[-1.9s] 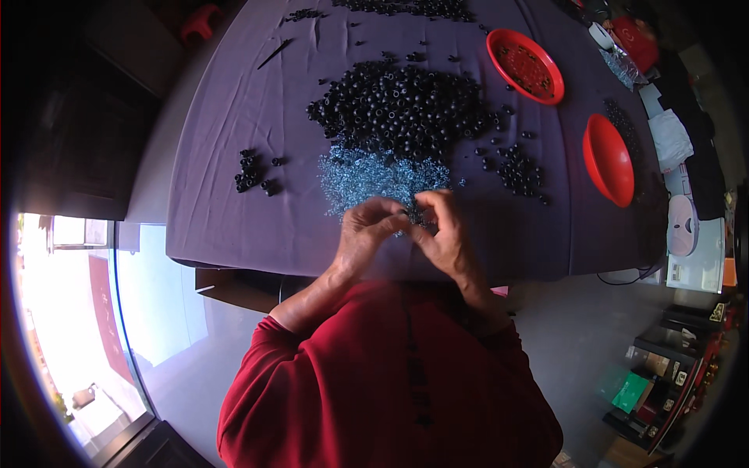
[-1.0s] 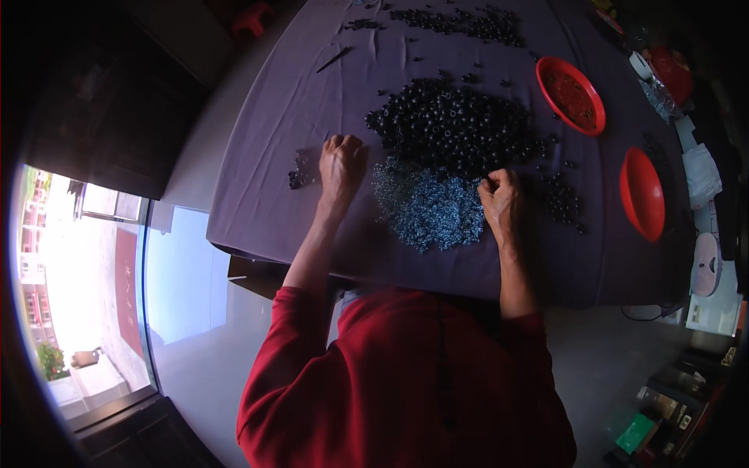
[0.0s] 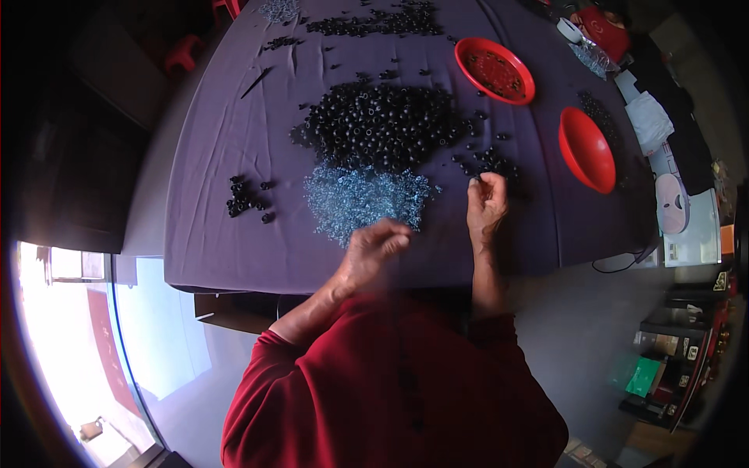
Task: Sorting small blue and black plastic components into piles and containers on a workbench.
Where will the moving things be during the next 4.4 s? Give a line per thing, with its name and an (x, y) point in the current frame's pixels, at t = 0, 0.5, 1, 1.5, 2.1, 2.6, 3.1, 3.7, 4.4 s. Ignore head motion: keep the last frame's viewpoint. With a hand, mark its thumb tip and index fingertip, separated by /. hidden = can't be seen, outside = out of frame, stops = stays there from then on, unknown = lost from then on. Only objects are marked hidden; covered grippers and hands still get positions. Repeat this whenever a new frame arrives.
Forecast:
small black plastic insert: hidden hidden hidden hidden hidden hidden hidden (416, 212) (400, 228)
left hand: (404, 239)/(406, 233) (407, 276)/(411, 273) (400, 269)/(403, 265) (402, 272)/(406, 268) (398, 265)/(401, 261) (396, 264)/(400, 259) (394, 262)/(398, 259) (371, 231)/(383, 223) (371, 231)/(383, 224)
right hand: (471, 182)/(479, 177) (451, 162)/(454, 154) (455, 159)/(458, 150) (449, 158)/(449, 149) (456, 155)/(459, 152) (457, 152)/(457, 149) (461, 156)/(457, 149) (417, 214)/(416, 201) (402, 234)/(404, 224)

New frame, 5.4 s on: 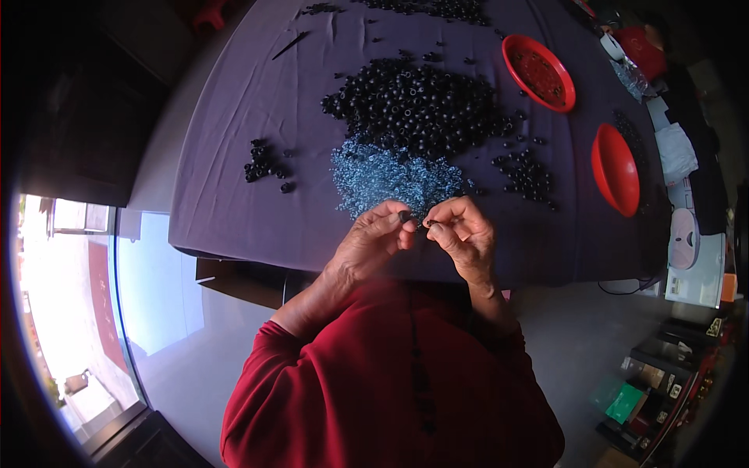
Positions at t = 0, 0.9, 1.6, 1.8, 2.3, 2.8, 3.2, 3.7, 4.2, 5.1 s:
large black plastic cap: (405, 216) (407, 236) (413, 240) (412, 240) (413, 241) (424, 222) (431, 221) (431, 227) (422, 223) (423, 214)
small translucent blue piece: hidden hidden (479, 187) (480, 188) (470, 197) (456, 208) (440, 223) hidden hidden hidden
left hand: (394, 214)/(405, 212) (398, 236)/(408, 231) (404, 238)/(414, 235) (403, 238)/(413, 236) (405, 239)/(415, 238) (416, 221)/(425, 217) (424, 222)/(432, 217) (426, 227)/(431, 221) (415, 223)/(422, 217) (414, 214)/(425, 209)
right hand: (434, 227)/(438, 221) (474, 186)/(476, 182) (482, 184)/(481, 175) (482, 185)/(481, 182) (467, 191)/(469, 187) (458, 212)/(464, 207) (444, 225)/(447, 219) (441, 223)/(439, 217) (461, 223)/(453, 211) (441, 218)/(438, 209)

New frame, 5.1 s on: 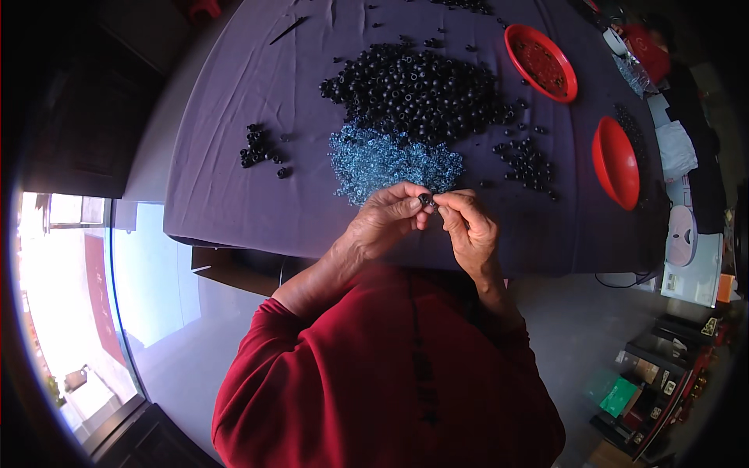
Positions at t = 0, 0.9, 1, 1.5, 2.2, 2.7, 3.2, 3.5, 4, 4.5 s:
small black plastic insert: hidden hidden hidden (461, 199) (460, 198) (459, 198) (439, 204) (437, 204) hidden hidden
left hand: (416, 200)/(426, 195) (420, 206)/(426, 201) (418, 206)/(425, 200) (420, 207)/(428, 202) (423, 206)/(430, 202) (428, 205)/(432, 201) (428, 210)/(431, 201) (428, 209)/(430, 200) (427, 204)/(433, 201) (427, 217)/(431, 215)
right hand: (443, 204)/(440, 195) (440, 206)/(434, 199) (440, 205)/(434, 199) (466, 199)/(455, 191) (479, 195)/(470, 191) (463, 199)/(463, 192) (441, 209)/(445, 202) (440, 207)/(444, 201) (431, 219)/(442, 197) (427, 218)/(435, 210)

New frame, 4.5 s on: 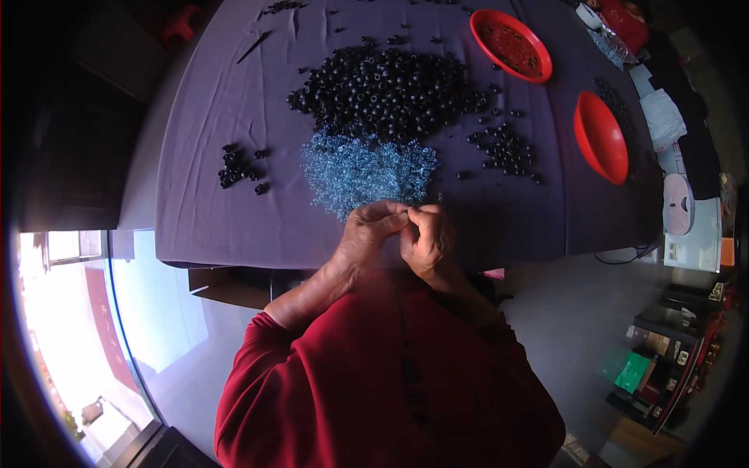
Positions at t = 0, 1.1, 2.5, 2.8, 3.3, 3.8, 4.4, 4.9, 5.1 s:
large black plastic cap: hidden hidden (395, 194) (398, 204) (406, 202) (409, 210) (414, 227) (399, 249) (396, 249)
left hand: (403, 217)/(407, 214) (296, 118)/(299, 111) (392, 197)/(396, 181) (397, 208)/(399, 200) (405, 207)/(405, 196) (407, 217)/(405, 205) (411, 231)/(411, 222) (399, 255)/(398, 247) (398, 255)/(397, 246)
right hand: (404, 217)/(410, 209) (460, 176)/(465, 165) (407, 198)/(407, 179) (408, 205)/(409, 196) (420, 204)/(422, 198) (416, 211)/(417, 209) (433, 237)/(436, 232) (447, 197)/(454, 193) (441, 196)/(446, 195)

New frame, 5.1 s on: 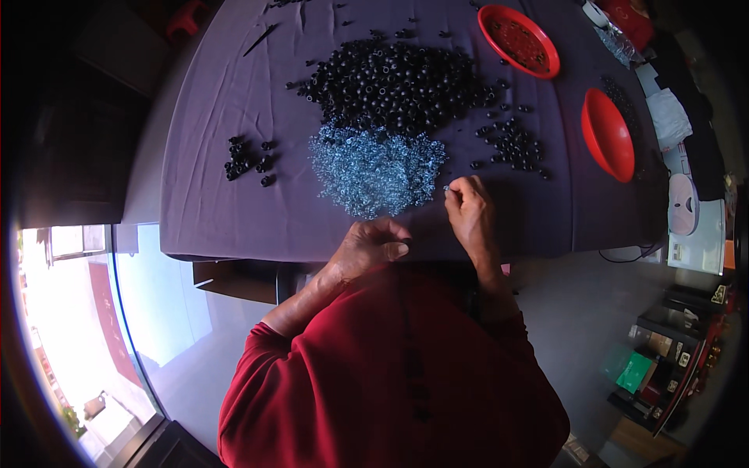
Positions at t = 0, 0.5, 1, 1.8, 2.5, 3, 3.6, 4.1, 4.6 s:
large black plastic cap: (405, 242) (408, 246) hidden hidden (414, 226) (416, 236) (414, 224) (426, 212) (421, 213)
small black plastic insert: hidden hidden hidden hidden (462, 182) (462, 182) (461, 181) (445, 202) (424, 212)
left hand: (407, 248)/(406, 240) (409, 252)/(409, 245) (411, 252)/(411, 245) (417, 244)/(419, 237) (411, 231)/(413, 224) (413, 239)/(413, 232) (412, 229)/(413, 221) (424, 217)/(426, 209) (419, 217)/(423, 207)
right hand: (451, 191)/(455, 190) (469, 192)/(469, 186) (477, 174)/(479, 167) (450, 193)/(451, 186) (420, 227)/(427, 223) (422, 247)/(423, 237) (462, 186)/(463, 179) (450, 205)/(451, 193) (432, 215)/(432, 208)

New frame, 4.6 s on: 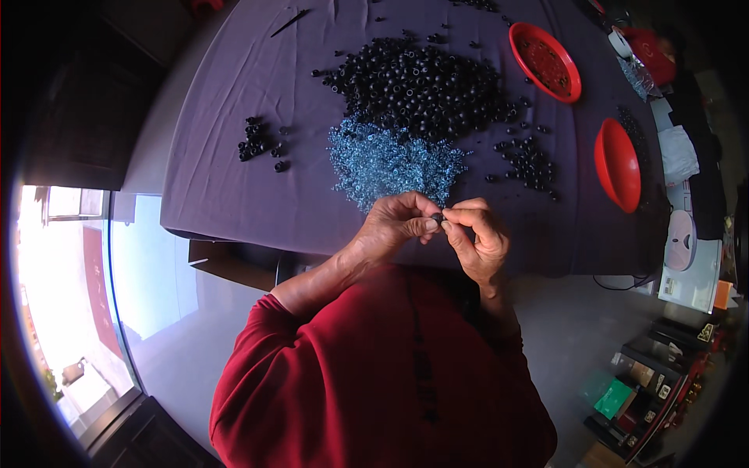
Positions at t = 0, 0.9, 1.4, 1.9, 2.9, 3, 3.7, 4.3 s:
left hand: (433, 222)/(438, 212) (429, 224)/(432, 220) (309, 159)/(306, 150) (321, 105)/(320, 96) (358, 110)/(356, 109) (368, 130)/(367, 128) (398, 204)/(393, 203) (416, 196)/(421, 186)
right hand: (446, 222)/(449, 214) (429, 219)/(435, 213) (486, 183)/(497, 167) (487, 179)/(492, 173) (484, 179)/(490, 172) (484, 177)/(490, 171) (494, 116)/(495, 116) (449, 191)/(452, 181)

